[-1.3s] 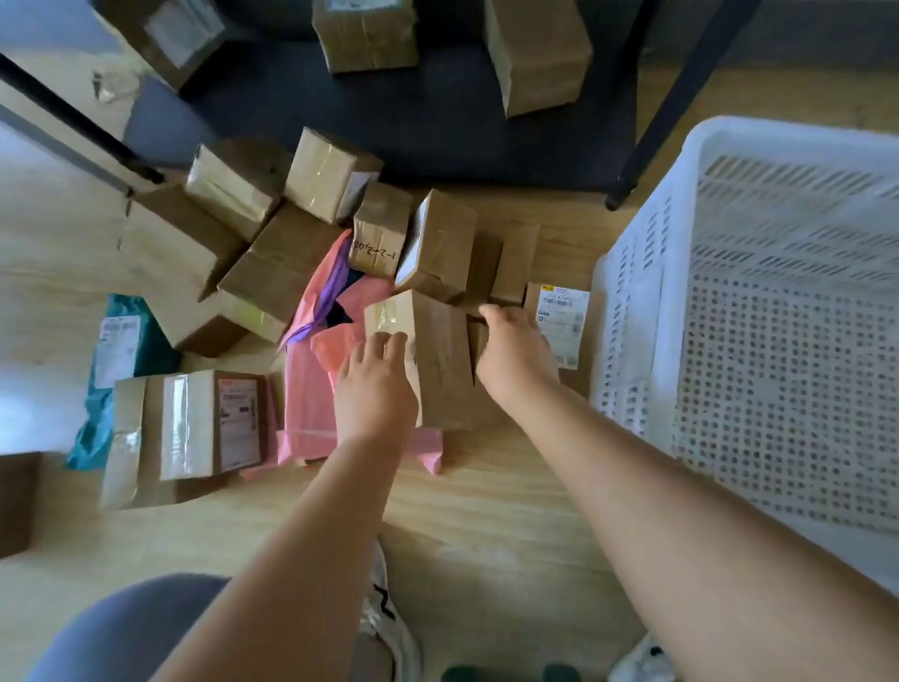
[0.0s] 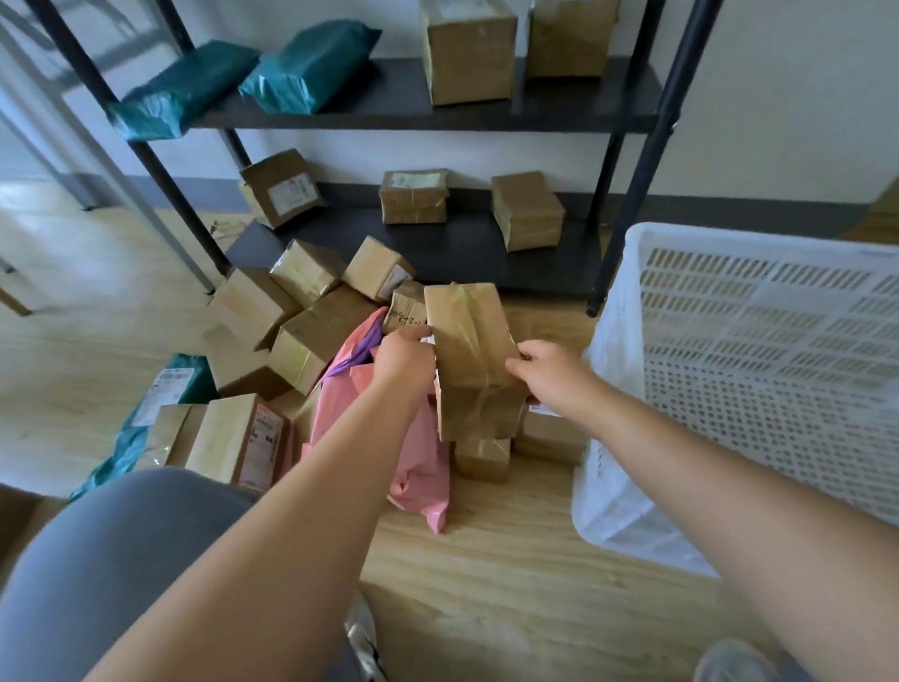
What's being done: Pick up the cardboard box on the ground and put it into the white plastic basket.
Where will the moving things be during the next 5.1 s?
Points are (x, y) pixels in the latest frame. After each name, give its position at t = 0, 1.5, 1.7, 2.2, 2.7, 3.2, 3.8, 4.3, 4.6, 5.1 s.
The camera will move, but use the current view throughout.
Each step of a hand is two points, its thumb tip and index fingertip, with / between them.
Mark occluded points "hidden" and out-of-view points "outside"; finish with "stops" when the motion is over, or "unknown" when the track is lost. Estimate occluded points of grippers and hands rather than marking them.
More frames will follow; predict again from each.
cardboard box with yellow-marked white label: (473, 361) (711, 270) (765, 277) (716, 335) (649, 366) (656, 350) (661, 388) stops
left hand: (424, 351)/(434, 332) (687, 289)/(639, 267) (740, 288)/(698, 275) (686, 348)/(676, 338) (629, 385)/(611, 368) (655, 372)/(646, 359) (638, 317)/(657, 291) (472, 395)/(477, 383) (468, 426)/(471, 423) (459, 455)/(462, 451)
right hand: (504, 357)/(497, 366) (730, 268)/(711, 277) (781, 273)/(762, 286) (726, 355)/(724, 370) (672, 393)/(661, 400) (700, 367)/(687, 360) (707, 306)/(698, 299) (537, 380)/(529, 356) (534, 449)/(523, 434) (518, 459)/(511, 458)

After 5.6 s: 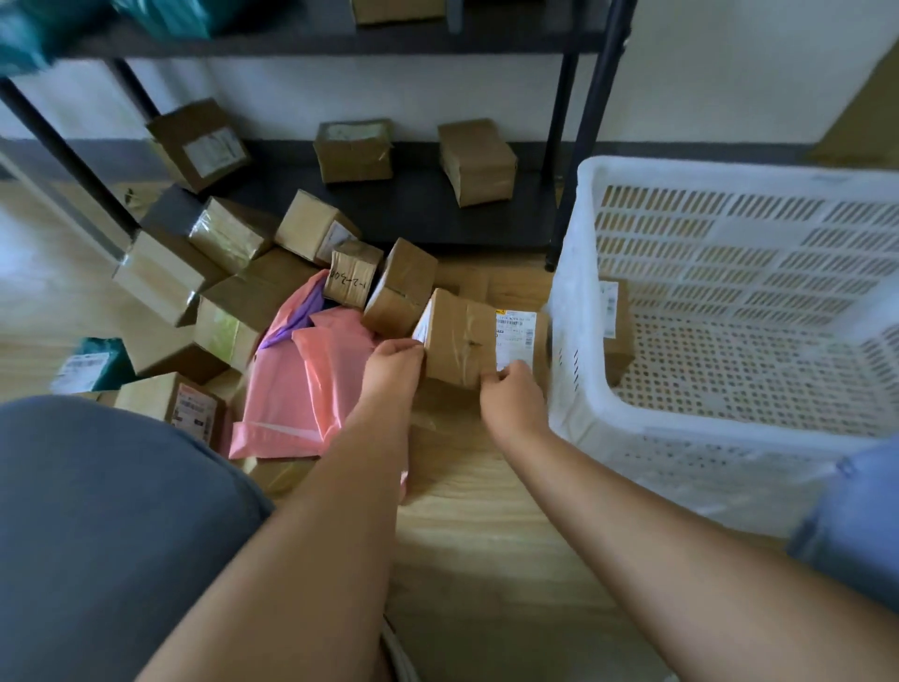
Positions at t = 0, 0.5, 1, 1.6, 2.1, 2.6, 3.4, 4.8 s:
cardboard box with red-marked white label: (457, 342) (481, 201) (509, 178) (638, 140) (681, 245) (624, 291) (617, 262) (616, 287)
left hand: (426, 352)/(433, 349) (479, 207)/(445, 231) (501, 187)/(469, 180) (609, 176)/(594, 138) (662, 255)/(656, 237) (625, 311)/(593, 304) (652, 258)/(640, 219) (464, 389)/(461, 371)
right hand: (491, 367)/(494, 375) (555, 221)/(553, 225) (591, 167)/(557, 183) (704, 117)/(665, 155) (713, 252)/(708, 265) (656, 305)/(650, 306) (683, 259)/(674, 283) (518, 419)/(540, 380)

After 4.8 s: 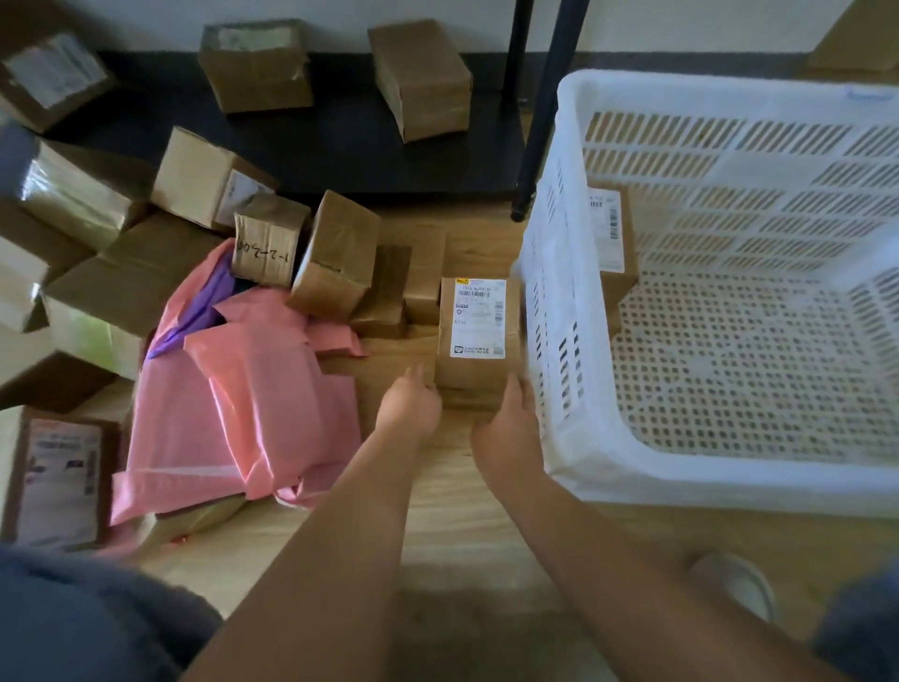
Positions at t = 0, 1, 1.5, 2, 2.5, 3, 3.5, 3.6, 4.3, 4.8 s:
cardboard box with yellow-marked white label: (478, 332) (442, 405) (415, 346) (535, 28) (837, 53) (735, 252) (670, 298) (670, 300) (683, 290) (669, 277)
left hand: (424, 388)/(420, 362) (415, 427)/(408, 422) (371, 368)/(356, 353) (475, 75)/(399, 48) (817, 95)/(760, 81) (712, 275)/(690, 270) (647, 328)/(637, 331) (640, 336)/(635, 334) (648, 310)/(656, 319) (657, 335)/(650, 342)
right hand: (492, 422)/(515, 371) (471, 449)/(480, 445) (431, 408)/(448, 394) (614, 118)/(621, 115) outside/(898, 100) (778, 258)/(770, 265) (703, 316)/(699, 323) (702, 316)/(697, 321) (717, 295)/(706, 286) (716, 321)/(699, 300)

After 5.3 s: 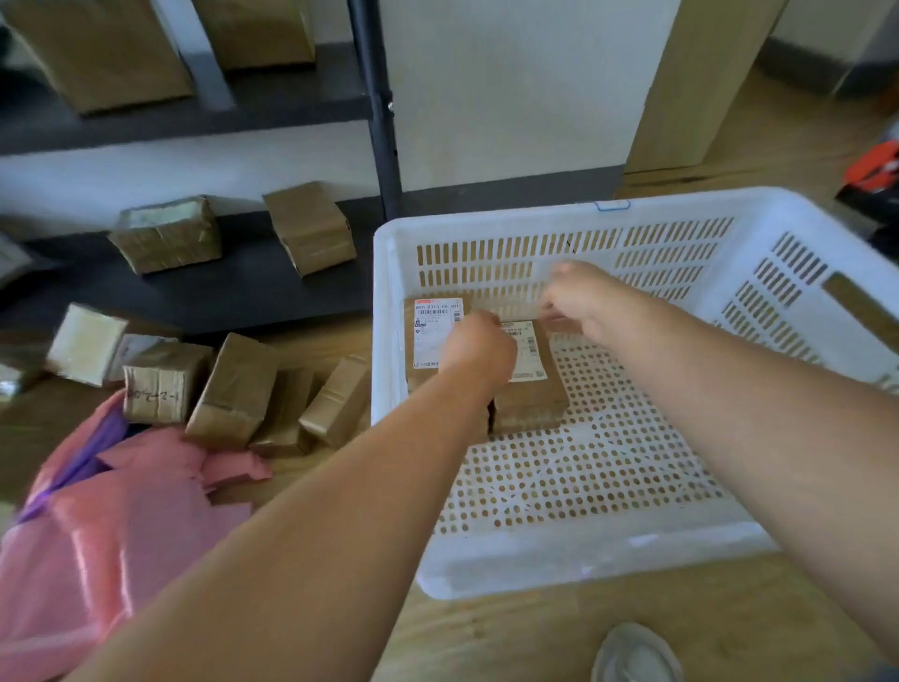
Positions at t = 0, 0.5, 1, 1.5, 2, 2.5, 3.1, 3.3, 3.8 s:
small narrow cardboard box with red writing: (336, 401) (336, 401) (336, 401) (336, 401) (327, 420) (274, 406) (180, 383) (209, 332) (434, 272)
left hand: (486, 336)/(492, 322) (189, 371)/(197, 358) (238, 453)/(238, 437) (286, 425)/(292, 404) (303, 435)/(315, 423) (261, 431)/(265, 440) (143, 423)/(126, 403) (169, 377)/(146, 349) (391, 320)/(388, 292)
right hand: (543, 306)/(542, 278) (311, 338)/(344, 293) (319, 438)/(334, 431) (334, 439)/(338, 425) (352, 442)/(338, 451) (311, 431)/(321, 429) (187, 397)/(209, 379) (206, 362)/(245, 335) (472, 290)/(459, 292)

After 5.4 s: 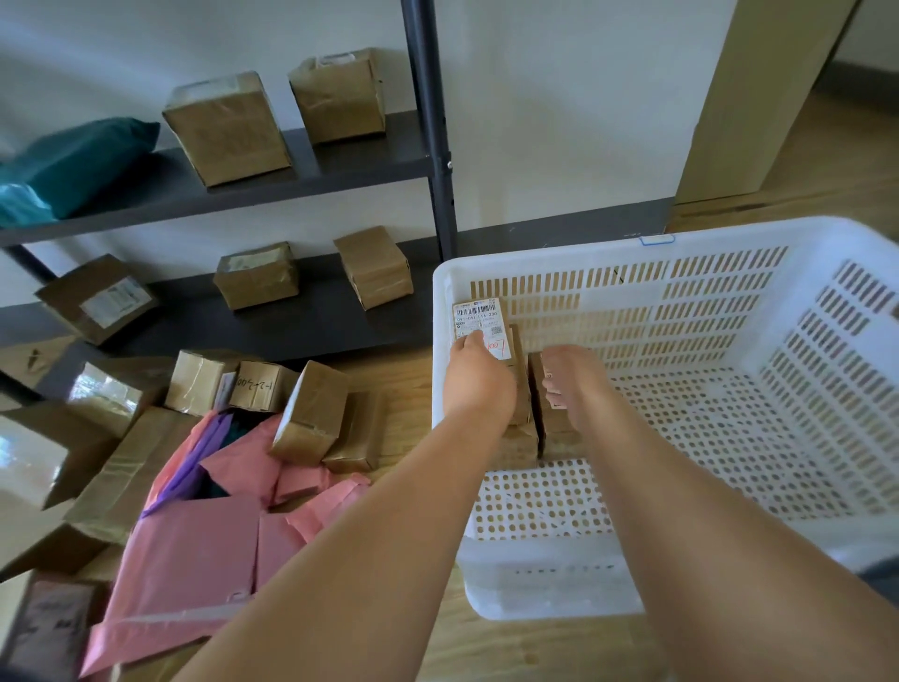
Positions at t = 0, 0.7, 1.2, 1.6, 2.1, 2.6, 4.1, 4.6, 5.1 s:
cardboard box with blue-marked white label: (310, 412) (310, 412) (310, 412) (306, 406) (311, 410) (272, 379) (557, 450) (571, 501) (541, 493)
left hand: (476, 366)/(467, 320) (227, 412)/(221, 391) (253, 415)/(259, 417) unknown
right hand: (547, 358)/(541, 358) (337, 366)/(329, 354) (319, 399)/(331, 391) (314, 412)/(330, 402) (330, 408)/(336, 412) (307, 365)/(318, 373) (581, 418)/(584, 447) (592, 476)/(599, 496) (589, 497)/(576, 489)

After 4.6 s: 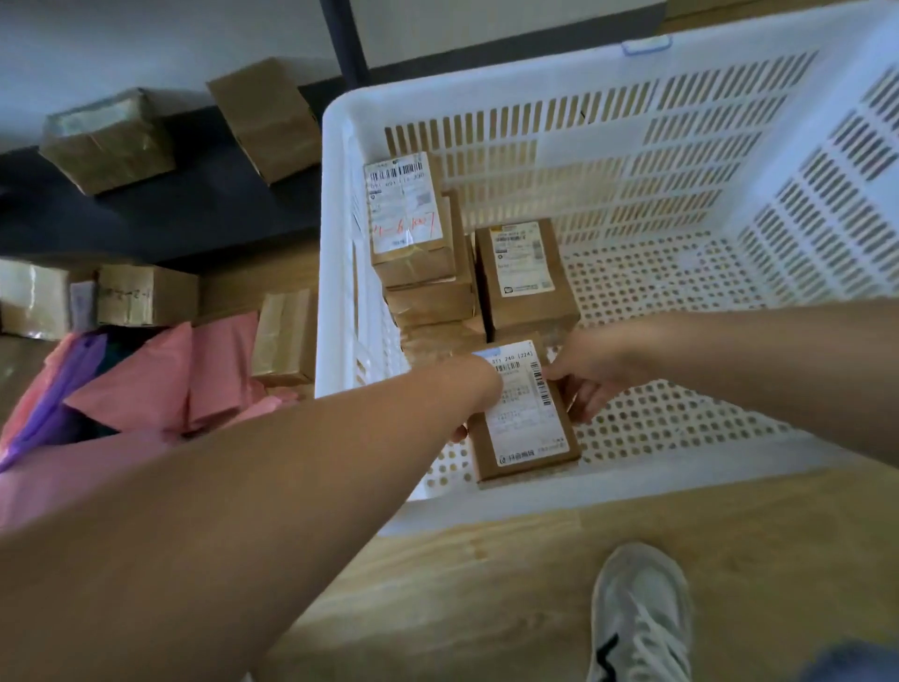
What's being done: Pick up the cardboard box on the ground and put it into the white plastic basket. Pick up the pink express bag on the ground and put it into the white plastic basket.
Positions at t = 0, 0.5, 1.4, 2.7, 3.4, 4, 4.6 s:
cardboard box with blue-marked white label: (520, 409) (487, 399) (434, 413) stops
small pink express bag: (264, 409) (264, 409) (264, 409) (264, 409) (275, 465) (239, 498) (185, 436)
left hand: (477, 388)/(479, 405) (471, 386)/(465, 379) (440, 335)/(440, 298) (243, 536)/(253, 517) (271, 507)/(275, 502) (225, 494)/(231, 497) (130, 521)/(166, 511)
right hand: (546, 377)/(553, 399) (542, 397)/(529, 387) (532, 310)/(509, 311) (304, 514)/(318, 478) (316, 500)/(328, 466) (247, 533)/(247, 516) (248, 508)/(217, 535)

